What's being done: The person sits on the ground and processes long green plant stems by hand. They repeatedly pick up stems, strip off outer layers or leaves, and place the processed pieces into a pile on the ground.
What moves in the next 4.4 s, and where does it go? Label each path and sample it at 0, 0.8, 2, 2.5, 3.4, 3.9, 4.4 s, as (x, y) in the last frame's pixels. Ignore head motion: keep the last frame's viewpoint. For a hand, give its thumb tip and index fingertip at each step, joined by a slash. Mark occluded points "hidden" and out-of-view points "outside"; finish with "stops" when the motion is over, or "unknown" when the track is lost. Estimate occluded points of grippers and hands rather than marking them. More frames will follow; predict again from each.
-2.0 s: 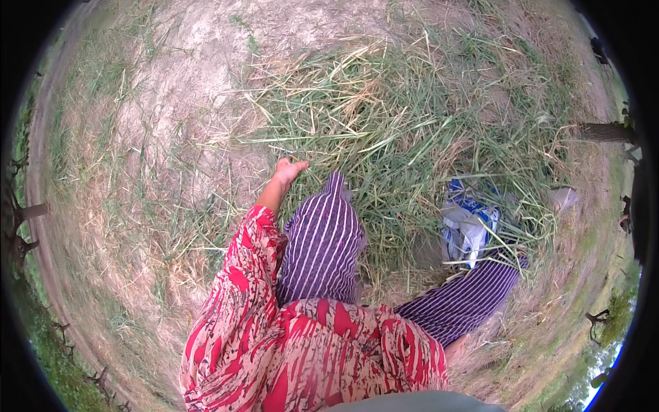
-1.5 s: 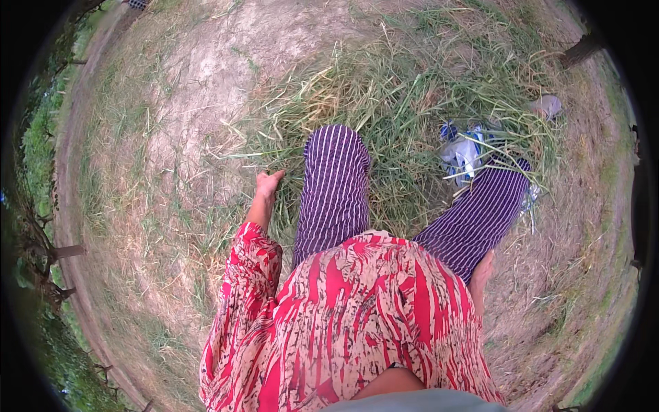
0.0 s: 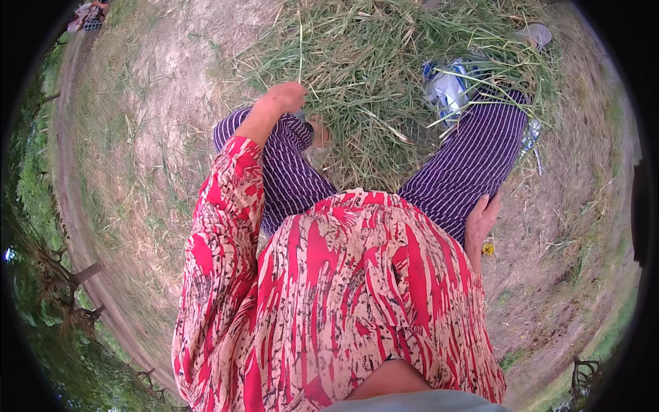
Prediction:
long green plant stem: (301, 54) (275, 66) (275, 66) (275, 66) (275, 66) (354, 65) (397, 9)
left hand: (301, 101)/(306, 96) (405, 84)/(409, 84) (461, 125)/(453, 100) (459, 130)/(464, 111) (455, 111)/(458, 99) (449, 116)/(450, 107) (440, 99)/(445, 95)
right hand: (488, 197)/(498, 189) (500, 208)/(520, 198) (400, 87)/(385, 66) (389, 160)/(392, 155) (371, 139)/(373, 139) (373, 116)/(379, 114) (407, 127)/(408, 129)

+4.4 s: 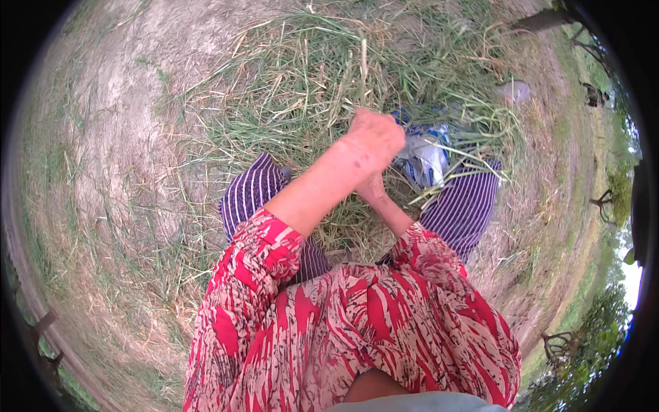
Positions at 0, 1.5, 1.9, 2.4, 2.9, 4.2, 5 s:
long green plant stem: (364, 77) (333, 163) (318, 151) (329, 182) (327, 169) (355, 157) (363, 151)
left hand: (384, 143)/(387, 139) (301, 181)/(298, 186) (295, 180)/(291, 185) (302, 186)/(298, 185) (296, 187)/(292, 187) (318, 180)/(321, 181) (320, 185)/(318, 186)
right hand: (349, 161)/(349, 162) (344, 153)/(344, 160) (408, 135)/(400, 137) (341, 168)/(345, 170) (390, 136)/(381, 139) (336, 160)/(335, 167) (328, 174)/(330, 182)

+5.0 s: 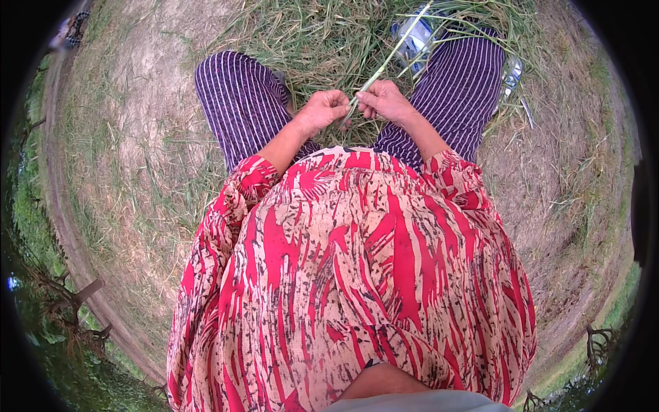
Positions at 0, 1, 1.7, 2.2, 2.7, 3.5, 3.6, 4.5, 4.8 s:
long green plant stem: (389, 60) (432, 77) (399, 58) (410, 63) (353, 57) (392, 63) (397, 65) (396, 60) (401, 61)
left hand: (350, 107)/(348, 108) (366, 96)/(360, 107) (352, 92)/(361, 95) (358, 106)/(360, 109) (318, 71)/(323, 73) (303, 71)/(287, 56) (332, 89)/(332, 80) (347, 107)/(355, 106) (344, 107)/(352, 103)
right hand: (357, 94)/(362, 103) (412, 118)/(414, 136) (376, 72)/(372, 77) (392, 70)/(388, 77) (356, 110)/(361, 111) (372, 92)/(373, 94) (378, 81)/(377, 84) (381, 75)/(375, 78) (392, 70)/(385, 73)

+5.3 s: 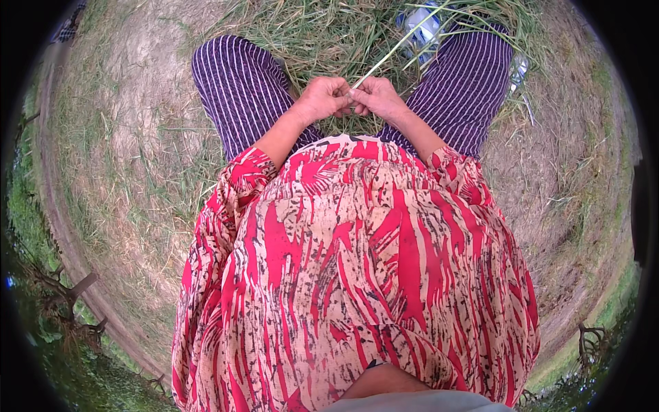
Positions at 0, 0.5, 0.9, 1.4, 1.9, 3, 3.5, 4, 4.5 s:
long green plant stem: (396, 47) (399, 47) (404, 56) (374, 41) (382, 61) (395, 68) (396, 69) (397, 66) (384, 61)
left hand: (350, 97)/(351, 98) (349, 101)/(346, 104) (343, 99)/(338, 102) (333, 91)/(332, 91) (339, 97)/(344, 97) (340, 80)/(335, 82) (339, 80)/(334, 82) (352, 92)/(347, 92) (353, 86)/(351, 89)
right hand: (351, 91)/(355, 96) (354, 95)/(358, 102) (400, 67)/(401, 73) (427, 63)/(424, 68) (390, 68)/(383, 56) (382, 73)/(380, 69) (379, 75)/(378, 72) (373, 75)/(376, 75) (378, 71)/(382, 76)

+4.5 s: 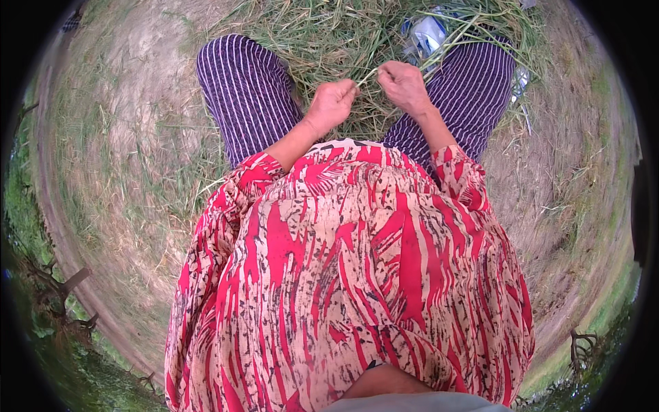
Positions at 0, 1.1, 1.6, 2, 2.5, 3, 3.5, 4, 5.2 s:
long green plant stem: (386, 67) (368, 82) (366, 91) (363, 87) (362, 87) (367, 86) (362, 37) (384, 43) (384, 59)
left hand: (354, 90)/(352, 93) (352, 89)/(344, 93) (358, 99)/(355, 104) (348, 83)/(350, 91) (345, 81)/(348, 84) (342, 85)/(345, 94) (367, 112)/(367, 121) (356, 120)/(346, 125) (328, 78)/(330, 77)
right hand: (380, 77)/(383, 81) (366, 84)/(368, 85) (364, 91)/(371, 97) (365, 90)/(364, 95) (367, 92)/(364, 93) (379, 91)/(380, 88) (364, 98)/(359, 74) (373, 74)/(371, 78) (395, 49)/(400, 44)

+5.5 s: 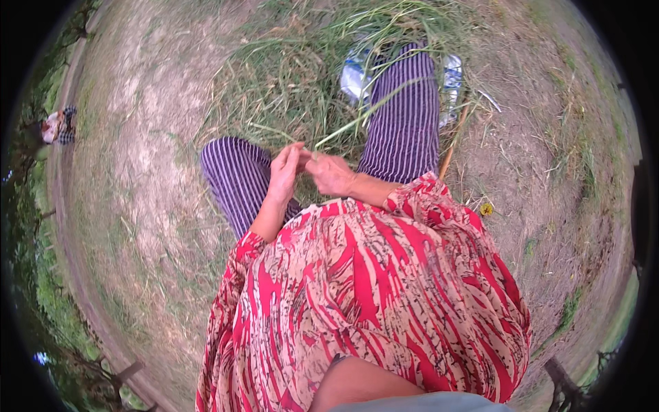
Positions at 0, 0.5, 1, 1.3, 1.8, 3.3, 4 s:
long green plant stem: (358, 118) (324, 120) (270, 134) (274, 133) (299, 132) (296, 154) (318, 164)
thin curved green stem strip: (276, 132) (277, 137) (261, 135) (265, 136) (278, 138) (273, 137) (284, 139)
left hand: (295, 149)/(303, 145) (315, 157)/(310, 157) (290, 141)/(295, 143) (294, 146)/(298, 148) (312, 158)/(315, 162) (283, 147)/(293, 149) (320, 171)/(322, 172)
right hand: (318, 174)/(308, 166) (336, 187)/(336, 180) (328, 174)/(314, 163) (332, 165)/(327, 157) (324, 161)/(318, 155) (320, 174)/(328, 173) (322, 186)/(318, 186)

